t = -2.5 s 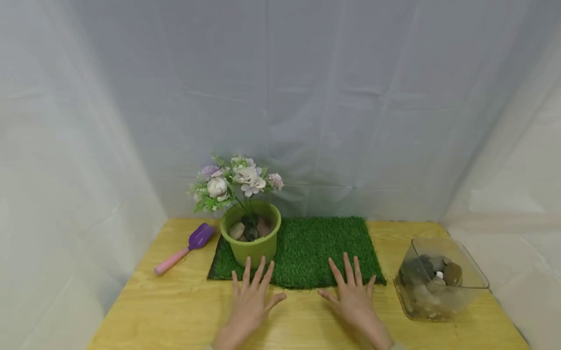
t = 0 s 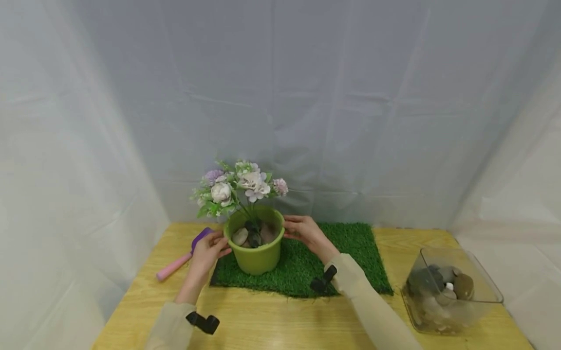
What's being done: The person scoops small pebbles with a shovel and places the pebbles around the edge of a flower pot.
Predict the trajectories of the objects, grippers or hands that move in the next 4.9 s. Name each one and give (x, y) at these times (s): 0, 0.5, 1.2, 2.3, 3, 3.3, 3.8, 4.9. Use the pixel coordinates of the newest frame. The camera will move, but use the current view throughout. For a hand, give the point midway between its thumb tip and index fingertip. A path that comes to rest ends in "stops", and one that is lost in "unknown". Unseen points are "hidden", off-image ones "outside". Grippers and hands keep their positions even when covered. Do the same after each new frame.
left hand: (220, 234) (220, 233) (221, 232) (221, 231) (220, 233) (211, 235) (218, 253) (303, 246)
right hand: (275, 218) (275, 218) (276, 218) (275, 219) (276, 220) (283, 224) (290, 238) (392, 205)

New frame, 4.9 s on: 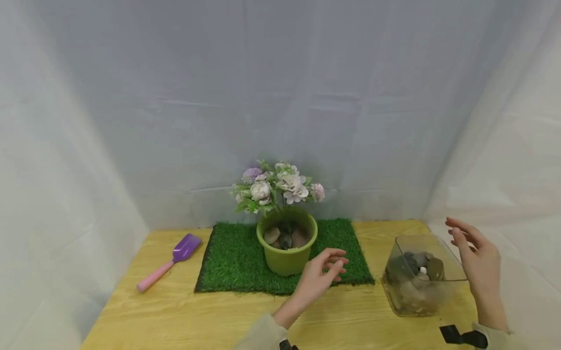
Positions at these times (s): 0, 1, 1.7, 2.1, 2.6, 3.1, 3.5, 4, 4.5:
clear plastic container of pebbles: (420, 276) (420, 276) (420, 286) (417, 289) (409, 291) (394, 293) (379, 294) (359, 295) (338, 296)
smooth brown oval pebble: (435, 269) (435, 269) (434, 279) (431, 284) (422, 285) (406, 287) (392, 288) (370, 290) (350, 290)
left hand: (336, 254) (368, 262) (385, 254) (383, 255) (374, 258) (359, 260) (345, 261) (324, 262) (303, 262)
right hand: (436, 223) (428, 237) (429, 244) (427, 249) (418, 249) (403, 250) (389, 253) (369, 256) (349, 257)

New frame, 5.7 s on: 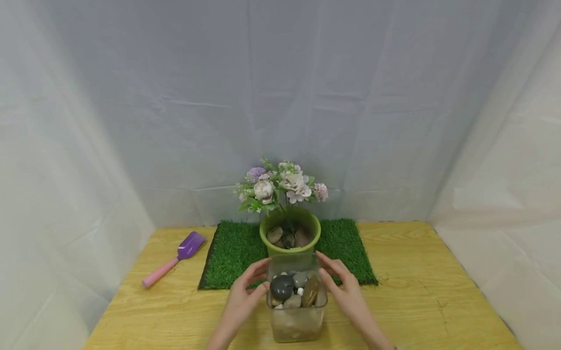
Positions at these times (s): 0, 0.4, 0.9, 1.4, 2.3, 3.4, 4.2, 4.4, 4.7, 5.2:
purple shovel with pink handle: (179, 257) (179, 257) (179, 257) (179, 257) (179, 257) (179, 257) (179, 258) (179, 258) (177, 258) (185, 246)
left hand: (264, 265) (261, 265) (261, 265) (261, 266) (239, 260) (157, 267) (166, 266) (166, 265) (164, 261) (167, 254)
right hand: (309, 258) (307, 257) (307, 258) (308, 272) (305, 283) stops

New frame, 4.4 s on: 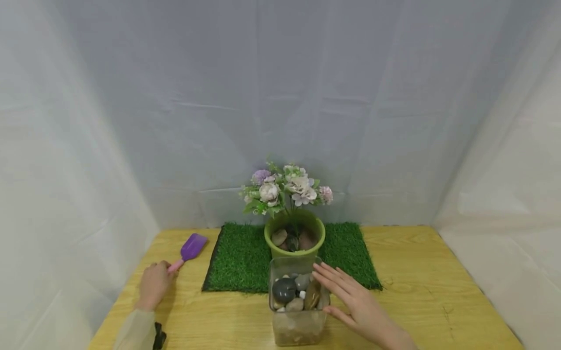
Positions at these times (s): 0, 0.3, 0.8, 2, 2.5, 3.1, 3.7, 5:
purple shovel with pink handle: (184, 259) (183, 259) (191, 247) (245, 242) (262, 260) (274, 273) (284, 282) (282, 283)
left hand: (170, 266) (168, 262) (172, 254) (219, 238) (237, 249) (254, 260) (266, 265) (265, 269)

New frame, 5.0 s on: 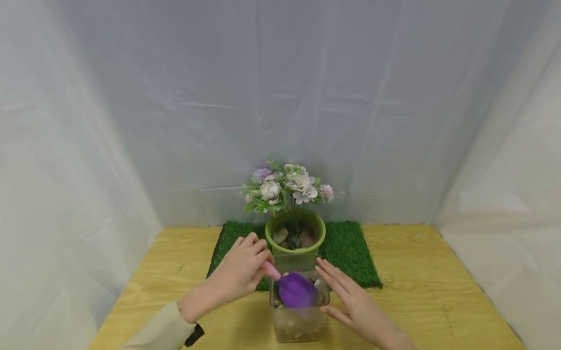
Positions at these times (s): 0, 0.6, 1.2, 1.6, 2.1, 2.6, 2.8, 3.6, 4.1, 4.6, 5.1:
left hand: (266, 267) (265, 266) (268, 265) (274, 264) (265, 264) (266, 268) (266, 269) (256, 270) (255, 272) stops

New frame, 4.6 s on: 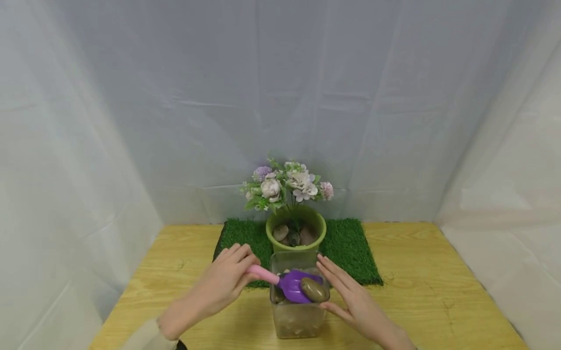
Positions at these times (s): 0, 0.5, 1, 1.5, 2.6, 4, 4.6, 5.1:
purple shovel with pink handle: (281, 281) (279, 281) (265, 269) (262, 245) (285, 227) (267, 232) (270, 248) (276, 252)
smooth brown oval pebble: (313, 289) (314, 288) (301, 271) (293, 244) (310, 232) stops
left hand: (255, 269) (252, 269) (237, 258) (234, 238) (262, 219) (237, 225) (247, 236) (253, 229)

